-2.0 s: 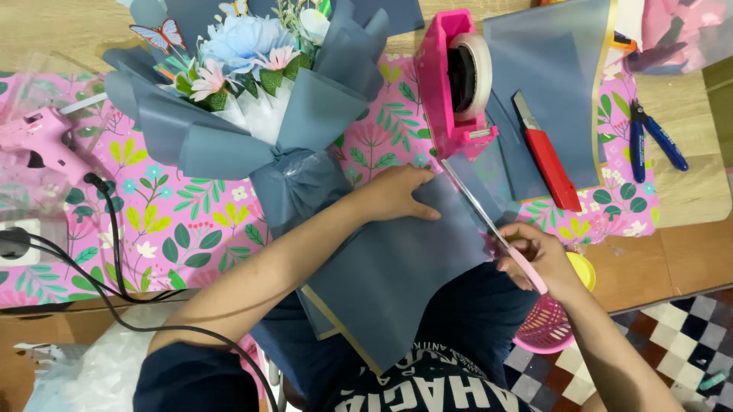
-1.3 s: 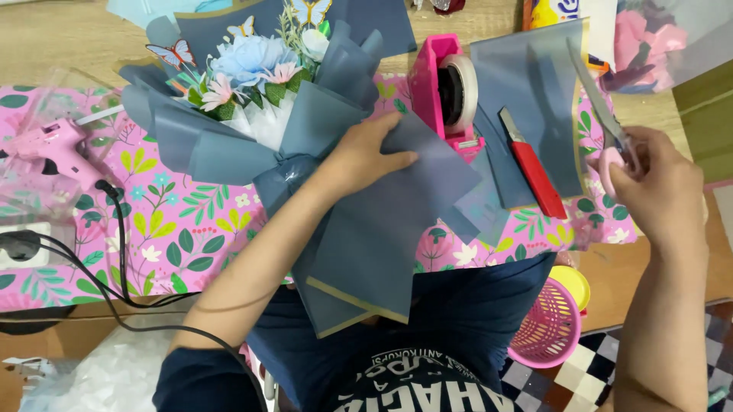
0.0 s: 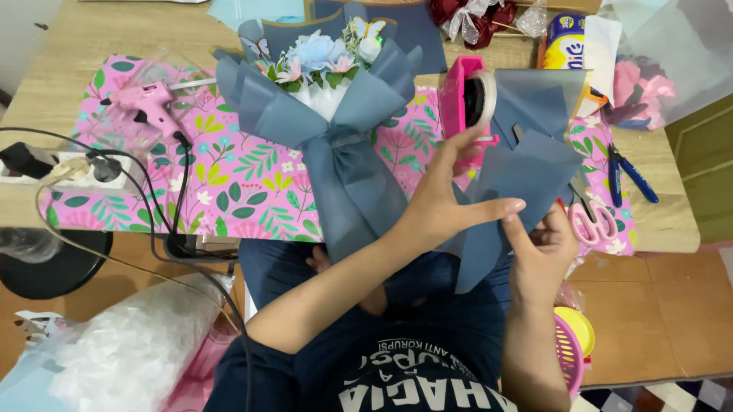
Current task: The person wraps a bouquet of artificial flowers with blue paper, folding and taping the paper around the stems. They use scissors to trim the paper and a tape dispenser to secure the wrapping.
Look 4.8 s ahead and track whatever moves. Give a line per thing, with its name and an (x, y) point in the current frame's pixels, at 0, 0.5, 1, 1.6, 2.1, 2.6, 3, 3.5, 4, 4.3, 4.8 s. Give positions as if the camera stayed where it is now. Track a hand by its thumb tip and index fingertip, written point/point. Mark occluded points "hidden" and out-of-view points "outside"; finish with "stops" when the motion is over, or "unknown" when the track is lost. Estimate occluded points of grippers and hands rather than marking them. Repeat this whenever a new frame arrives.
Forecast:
gold-edged piece of blue wrapping paper: (510, 200) (444, 221) (335, 211) (334, 208) (333, 201) (316, 202) (317, 207) (318, 204) (384, 245) (406, 269) (335, 221)
left hand: (516, 210)/(483, 128) (454, 163)/(443, 157) (333, 146)/(302, 163) (346, 147)/(334, 149) (353, 142)/(340, 136) (330, 148)/(318, 145) (332, 151)/(318, 151) (329, 150)/(321, 140) (368, 196)/(369, 174) (403, 243)/(392, 195) (346, 179)/(337, 163)
right hand: (506, 211)/(524, 202) (433, 268)/(444, 262) (349, 298)/(361, 305) (343, 288)/(361, 319) (342, 280)/(334, 311) (387, 289)/(398, 316) (339, 147)/(351, 170) (337, 145)/(355, 162) (390, 296)/(389, 280) (409, 310)/(409, 297) (361, 334)/(357, 339)

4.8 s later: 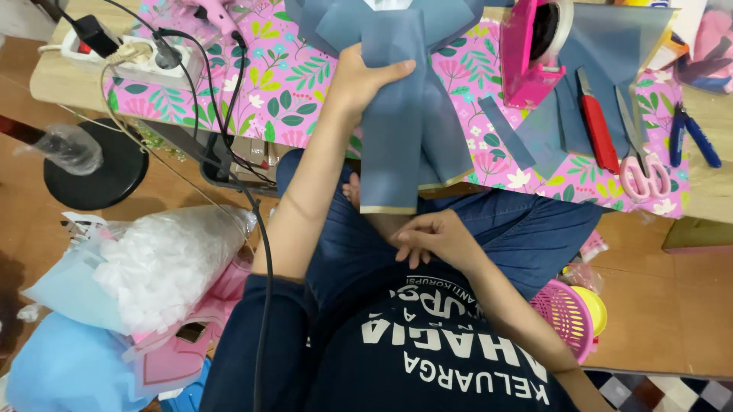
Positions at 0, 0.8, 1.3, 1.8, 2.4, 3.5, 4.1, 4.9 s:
gold-edged piece of blue wrapping paper: (392, 114) (386, 102) (385, 100) (385, 102) (359, 100) (368, 113) (370, 107) (386, 96)
left hand: (413, 64)/(404, 52) (414, 59)/(407, 46) (416, 62)/(410, 51) (414, 61)/(408, 47) (388, 50)/(386, 38) (406, 68)/(395, 52) (403, 60)/(390, 42) (411, 48)/(404, 37)
right hand: (399, 235)/(394, 240) (407, 189)/(379, 212) (386, 187)/(373, 206) (387, 185)/(372, 204) (476, 104)/(470, 96) (436, 78)/(427, 68) (458, 113)/(458, 103) (397, 179)/(385, 167)

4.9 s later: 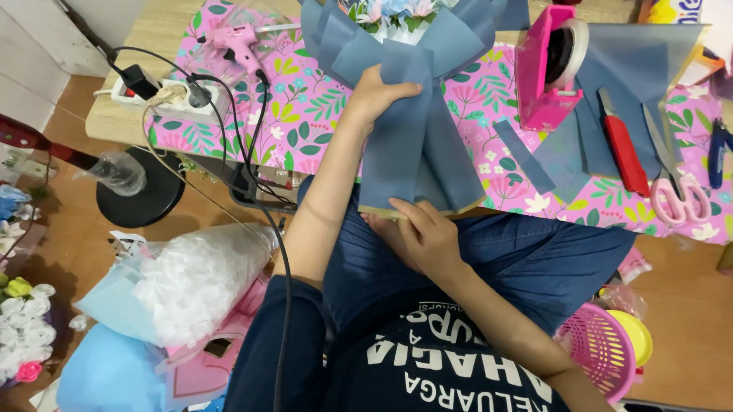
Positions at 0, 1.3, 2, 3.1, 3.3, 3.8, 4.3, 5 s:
gold-edged piece of blue wrapping paper: (396, 132) (395, 137) (446, 212) (468, 261) (470, 257) (471, 267) (469, 264) (454, 261)
left hand: (420, 85)/(414, 74) (417, 84)/(410, 81) (478, 188)/(472, 171) (511, 232)/(510, 212) (508, 236)/(509, 219) (508, 235)/(509, 219) stops
right hand: (407, 212)/(394, 201) (383, 226)/(381, 216) (533, 207)/(544, 177) (524, 240)/(533, 233) (522, 230)/(529, 226) (523, 223)/(523, 226) (525, 225)/(529, 232) (512, 223)/(519, 219)

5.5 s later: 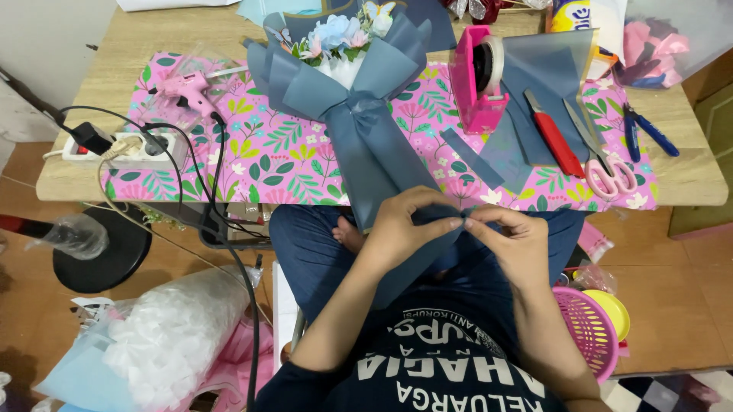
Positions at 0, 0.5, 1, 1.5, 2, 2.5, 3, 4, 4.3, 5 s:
gold-edged piece of blue wrapping paper: (417, 256) (421, 267) (424, 263) (425, 259) (423, 258) (432, 250) (396, 254) (355, 170) (362, 157) (358, 158)
left hand: (461, 223)/(457, 204) (460, 229)/(459, 216) (461, 225)/(460, 214) (459, 230)/(458, 219) (460, 232)/(453, 208) (456, 230)/(454, 217) (428, 210)/(427, 202) (337, 112)/(333, 107) (361, 151)/(330, 128) (340, 167)/(324, 152)
right hand: (462, 223)/(468, 217) (464, 226)/(467, 218) (471, 225)/(476, 221) (466, 226)/(471, 226) (471, 223)/(474, 217) (463, 223)/(466, 220) (438, 206)/(438, 200) (354, 93)/(364, 95) (350, 88)/(363, 90) (352, 91)/(366, 83)

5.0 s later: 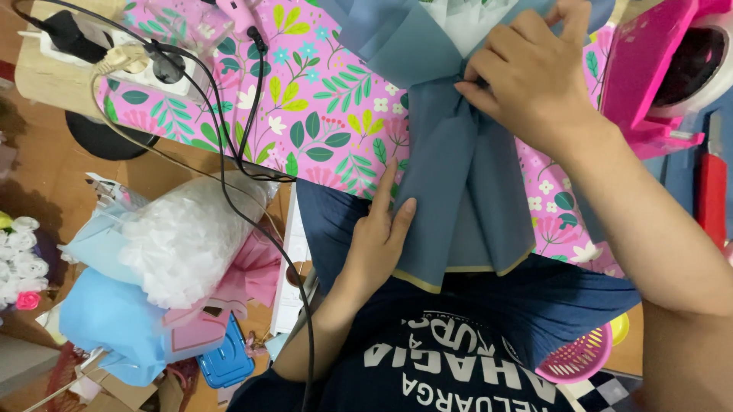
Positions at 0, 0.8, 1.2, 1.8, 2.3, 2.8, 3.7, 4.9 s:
gold-edged piece of blue wrapping paper: (435, 189) (418, 196) (434, 196) (437, 189) (506, 200) (554, 242) (605, 262) (639, 269)
left hand: (410, 204)/(391, 161) (465, 152)/(465, 109) (478, 151)/(476, 100) (482, 149)/(477, 101) (448, 155)/(408, 69) (517, 243)/(517, 114) (645, 234)/(710, 134) (669, 250)/(664, 244)
right hand: (457, 75)/(486, 78) (452, 56)/(481, 72) (459, 60)/(502, 74) (440, 274)/(441, 273) (538, 292)/(543, 292) (648, 217)/(726, 154) outside outside

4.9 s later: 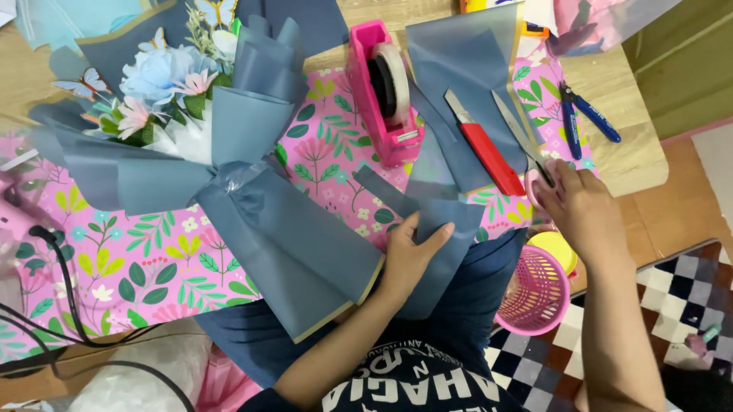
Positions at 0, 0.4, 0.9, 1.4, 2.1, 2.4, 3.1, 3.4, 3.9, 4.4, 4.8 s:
pink-handled scissors: (536, 160) (586, 165) (546, 241) (527, 238) (525, 235) (526, 235) (526, 235) (520, 235) (509, 231) (504, 229) (500, 229)
gold-edged piece of blue wrapping paper: (441, 252) (439, 250) (426, 266) stops
left hand: (449, 226)/(448, 220) (448, 227)/(449, 213) (435, 234)/(434, 222) (432, 235)/(431, 226) (432, 234)/(432, 224) (432, 234)/(431, 226) (431, 235)/(430, 226) (436, 239)/(437, 227) stops
right hand: (537, 189)/(553, 164) (595, 216)/(592, 177) (560, 265)/(540, 240) (546, 252)/(525, 237) (546, 253)/(527, 239) (545, 255)/(528, 238) (551, 258)/(534, 235) (539, 267)/(525, 237) (531, 257)/(513, 235) (522, 262)/(510, 235) (521, 244)/(508, 233)

